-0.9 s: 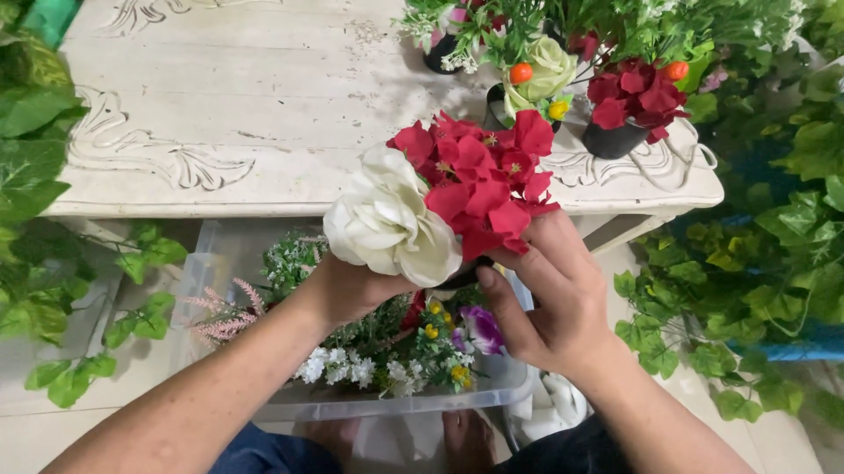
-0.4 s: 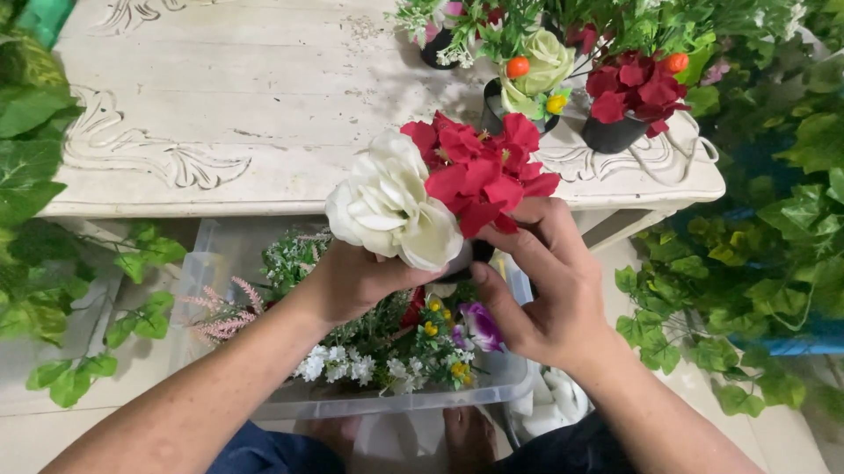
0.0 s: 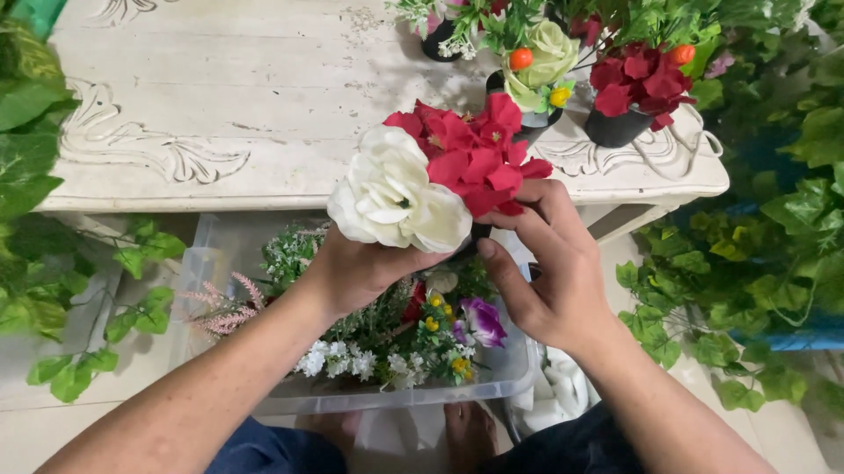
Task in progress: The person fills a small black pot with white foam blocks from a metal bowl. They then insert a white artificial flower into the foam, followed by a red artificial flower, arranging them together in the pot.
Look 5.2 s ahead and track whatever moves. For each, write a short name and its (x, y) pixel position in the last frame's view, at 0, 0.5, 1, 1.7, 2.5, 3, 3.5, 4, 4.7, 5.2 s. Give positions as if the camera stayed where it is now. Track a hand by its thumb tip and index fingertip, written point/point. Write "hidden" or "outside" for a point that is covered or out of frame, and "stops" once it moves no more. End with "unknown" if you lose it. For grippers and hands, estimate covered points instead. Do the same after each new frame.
small black pot with white and red flowers: (435, 198) (451, 189) (427, 184) (358, 167) (332, 162) (328, 165) (277, 142) (224, 116) (455, 241) (472, 283)
green leafy sprig with tiny white blossoms: hidden hidden hidden hidden (359, 294) (392, 278) (290, 346) (622, 5) (767, 59) (812, 149)
left hand: (444, 251)/(451, 199) (461, 264)/(421, 159) (467, 264)/(463, 203) (403, 227)/(388, 132) (379, 220)/(346, 117) (376, 225)/(357, 129) (341, 191)/(273, 102) (315, 170)/(240, 91) (499, 309)/(488, 276) (466, 351)/(455, 336)
right hand: (488, 242)/(478, 217) (512, 219)/(498, 172) (509, 207)/(493, 170) (412, 309)/(411, 287) (367, 314)/(356, 298) (442, 289)/(435, 286) (482, 297)/(474, 300) (664, 199)/(644, 167) (585, 190)/(598, 161) (595, 201)/(603, 166)

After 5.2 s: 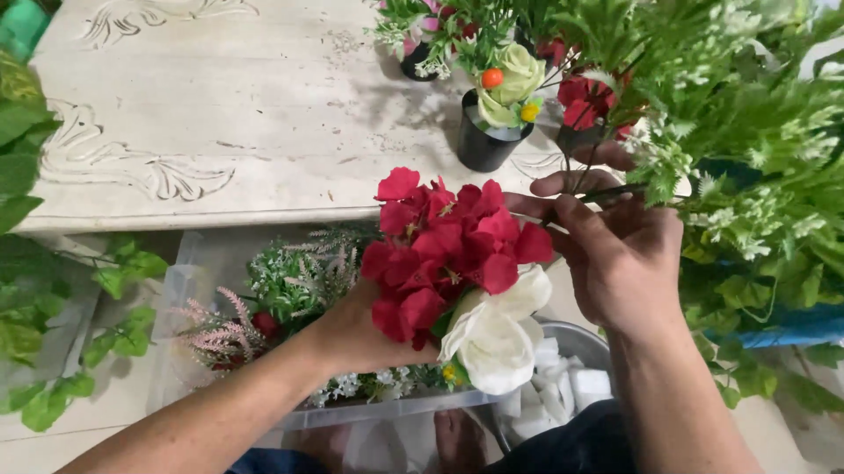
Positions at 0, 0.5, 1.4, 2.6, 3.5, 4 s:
small black pot with white and red flowers: (455, 283) (455, 288) (443, 266) (457, 257) (462, 260) (473, 257)
green leafy sprig with tiny white blossoms: (712, 138) (745, 133) (720, 122) (655, 105) (658, 56) (703, 42)
left hand: (451, 348)/(440, 334) (461, 365)/(475, 309) (446, 346)/(478, 290) (475, 328)/(469, 286) (481, 331)/(467, 302) (490, 330)/(484, 289)
right hand: (564, 201)/(570, 169) (597, 179)/(620, 134) (572, 190)/(591, 137) (528, 185)/(525, 172) (507, 194)/(497, 180) (504, 195)/(495, 171)

